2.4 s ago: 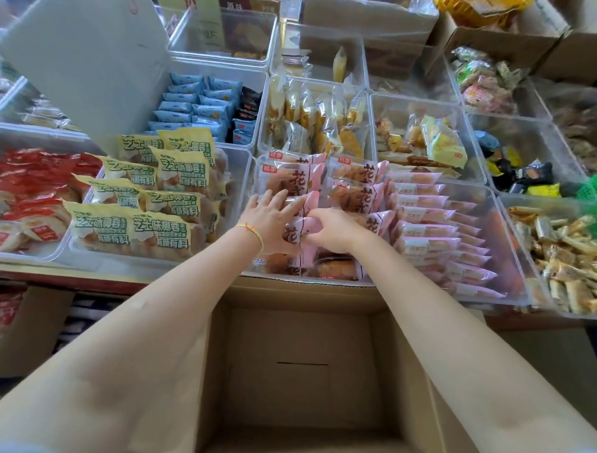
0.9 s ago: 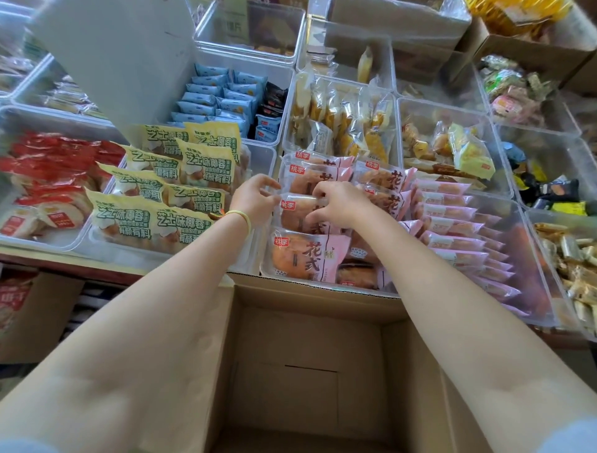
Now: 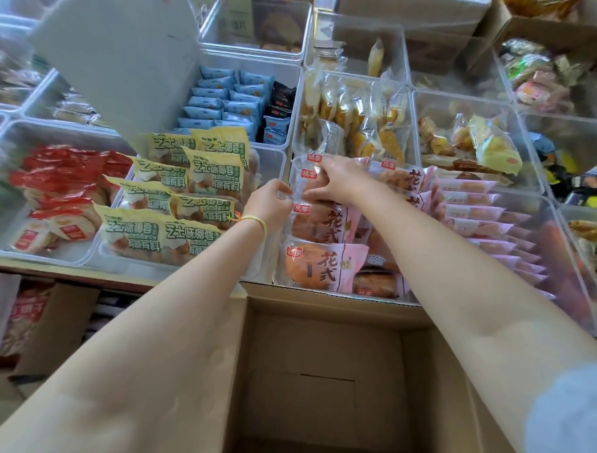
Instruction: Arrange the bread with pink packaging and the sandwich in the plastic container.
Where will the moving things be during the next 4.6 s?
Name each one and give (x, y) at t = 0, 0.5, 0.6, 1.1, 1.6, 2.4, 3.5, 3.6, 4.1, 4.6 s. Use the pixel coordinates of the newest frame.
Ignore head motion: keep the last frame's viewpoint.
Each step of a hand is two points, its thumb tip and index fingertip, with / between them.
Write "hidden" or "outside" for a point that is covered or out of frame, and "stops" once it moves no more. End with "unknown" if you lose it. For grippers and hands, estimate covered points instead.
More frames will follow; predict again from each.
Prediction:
bread in pink packaging: (322, 222) (323, 226) (322, 226) (316, 225) (335, 221) stops
bread in pink packaging: (378, 248) (378, 248) (378, 248) (378, 248) (394, 249) (384, 255) (396, 248) stops
left hand: (289, 199)/(292, 190) (290, 199)/(291, 196) (294, 198)/(293, 197) (286, 198)/(284, 196) (350, 276)/(358, 202) (366, 235)/(360, 203) (398, 263)/(383, 223) (401, 260)/(385, 221) (404, 253)/(387, 185) (405, 244)/(383, 185)
right hand: (304, 193)/(319, 177) (299, 196)/(308, 190) (300, 197)/(308, 190) (303, 222)/(314, 178) (373, 228)/(393, 216) (364, 241)/(371, 217) (371, 200)/(374, 187) (374, 200)/(369, 181) (379, 195)/(375, 192) (391, 203)/(404, 200)

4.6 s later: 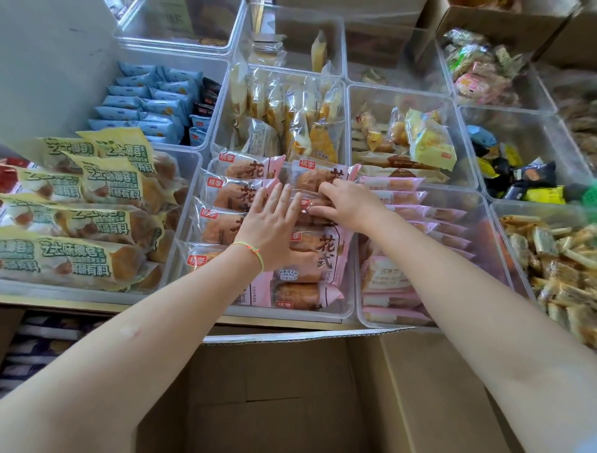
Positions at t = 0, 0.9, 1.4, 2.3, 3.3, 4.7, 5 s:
bread in pink packaging: (315, 252) (316, 251) (314, 253) (314, 253) (316, 262) (316, 251) (292, 261)
left hand: (320, 249)/(298, 186) (322, 251)/(313, 194) (321, 234)/(315, 189) (274, 182)/(267, 170) (270, 225)/(291, 222) (339, 261)/(327, 206) (289, 248)/(286, 206)
right hand: (310, 205)/(327, 201) (289, 173)/(294, 165) (334, 158)/(336, 156) (366, 188)/(359, 187) (362, 240)/(353, 238) (307, 191)/(301, 181) (303, 191)/(295, 197)

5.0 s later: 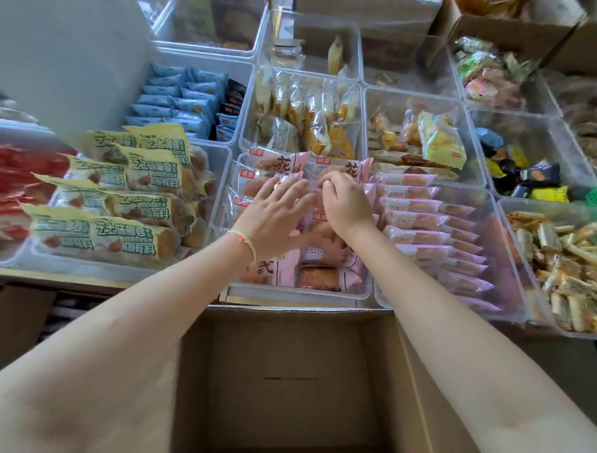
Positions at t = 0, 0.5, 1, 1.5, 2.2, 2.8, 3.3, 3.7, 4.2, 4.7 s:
bread in pink packaging: (266, 267) (246, 267) (245, 261) (249, 259) (259, 259) stops
bread in pink packaging: (328, 239) (328, 239) (328, 239) (328, 239) (328, 239) (328, 239) (328, 239) (328, 239) (327, 241) (343, 246)
left hand: (317, 232)/(313, 196) (233, 247)/(226, 222) (211, 229)/(211, 234) (209, 223)/(210, 217) (263, 251)/(272, 198) (275, 254)/(267, 195) (281, 232)/(272, 184) (281, 229)/(268, 225) (269, 264)/(260, 263) (330, 254)/(325, 259)
right hand: (330, 182)/(321, 188) (258, 248)/(277, 229) (280, 242)/(286, 245) (292, 241)/(298, 234) (282, 220)/(285, 198) (300, 193)/(298, 196) (293, 185)/(294, 171) (325, 231)/(320, 243) (324, 258)/(315, 246) (397, 247)/(380, 244)

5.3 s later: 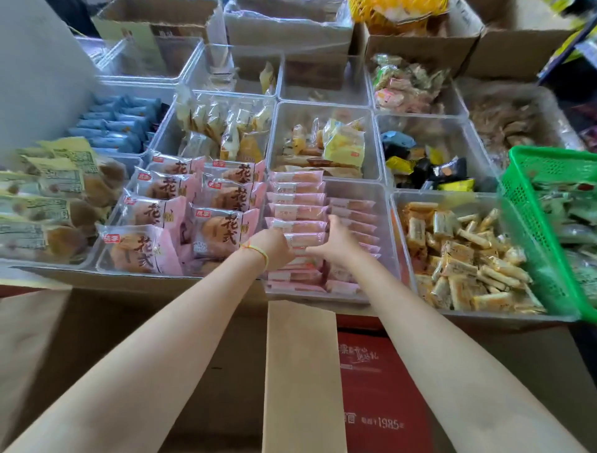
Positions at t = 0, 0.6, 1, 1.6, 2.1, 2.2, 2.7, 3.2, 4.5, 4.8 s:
pink wrapped sandwich: (362, 238) (362, 238) (362, 238) (362, 238) (362, 238) (362, 238) (362, 238) (362, 238) (345, 236) (350, 237)
pink wrapped sandwich: (367, 248) (367, 248) (367, 248) (367, 248) (367, 248) (367, 248) (367, 248) (367, 248) (346, 251) (346, 252)
pink wrapped sandwich: hidden (359, 245) (359, 245) (359, 245) (359, 245) (359, 245) (359, 245) (357, 260) hidden hidden
pink wrapped sandwich: hidden (357, 258) (357, 258) (357, 258) (357, 258) (357, 258) (359, 270) (360, 279) stops
left hand: (289, 248)/(282, 254) (300, 258)/(314, 197) (290, 261)/(314, 205) (294, 266)/(314, 206) (319, 252)/(323, 212) (340, 245)/(335, 239) (345, 270)/(345, 270) (344, 275)/(335, 279) (348, 278)/(339, 267) (349, 277)/(343, 256)
right hand: (303, 250)/(326, 221) (328, 202)/(333, 202) (340, 185)/(334, 192) (339, 199)/(315, 200) (348, 239)/(342, 243) (350, 262)/(347, 265) (354, 277)/(351, 261) (375, 267)/(368, 269) (341, 252)/(337, 248) (348, 255)/(338, 255)

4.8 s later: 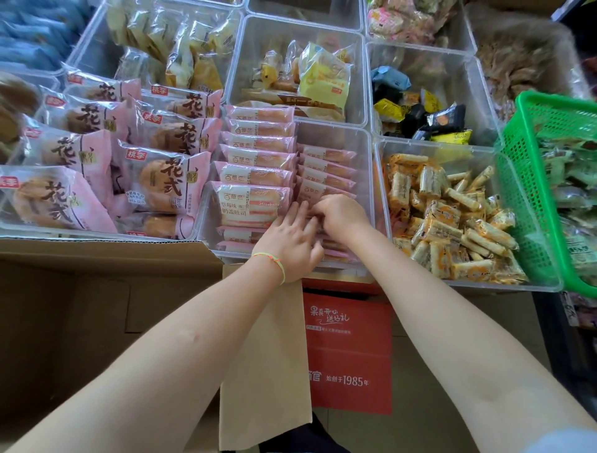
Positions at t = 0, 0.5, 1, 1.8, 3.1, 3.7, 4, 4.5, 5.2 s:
pink wrapped sandwich: (323, 191) (314, 193) (318, 194) (310, 193) (310, 193) (310, 193) (310, 193) (310, 193) (317, 190)
pink wrapped sandwich: (319, 209) (319, 209) (319, 209) (319, 209) (319, 209) (319, 209) (319, 209) (319, 209) (302, 206)
left hand: (318, 238)/(314, 214) (318, 237)/(317, 211) (318, 237)/(311, 213) (317, 236)/(314, 208) (319, 238)/(316, 225) (310, 241)/(299, 245) (307, 242)/(298, 247) (306, 241)/(306, 226) (309, 242)/(307, 230)
right hand: (321, 213)/(309, 213) (331, 200)/(333, 199) (309, 205)/(293, 198) (305, 196)/(298, 189) (329, 179)/(319, 178) (310, 207)/(316, 186) (307, 203)/(314, 177) (309, 214)/(304, 189) (307, 210)/(302, 188)

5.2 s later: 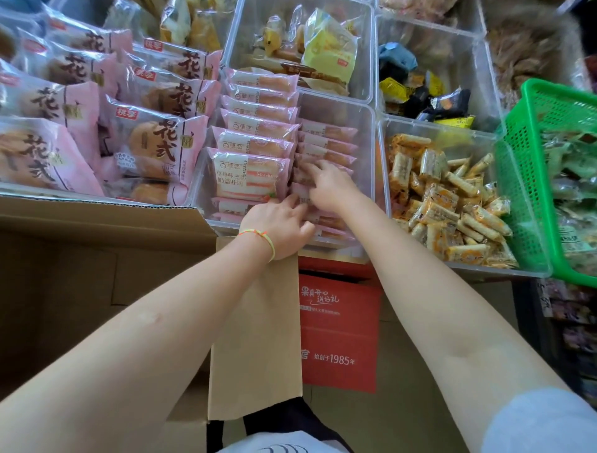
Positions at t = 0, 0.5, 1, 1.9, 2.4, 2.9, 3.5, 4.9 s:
pink wrapped sandwich: (304, 177) (309, 178) (323, 181) (323, 181) (323, 181) (323, 181) (323, 181) hidden
pink wrapped sandwich: (301, 191) (305, 192) (314, 194) (314, 194) (321, 196) (320, 195) (321, 195) hidden
pink wrapped sandwich: hidden hidden (310, 221) (325, 214) (335, 217) stops
left hand: (307, 218)/(305, 207) (308, 218)/(303, 210) (286, 211)/(278, 215) (279, 202)/(273, 200) (276, 201)/(287, 201) (275, 201)/(283, 205) (285, 213)/(284, 213) (340, 205)/(322, 169)
right hand: (306, 186)/(301, 164) (321, 192)/(319, 186) (327, 227)/(327, 222) (355, 203)/(347, 199) (353, 206)/(344, 208) (359, 211)/(350, 207) (350, 221)/(344, 225) (346, 177)/(346, 173)

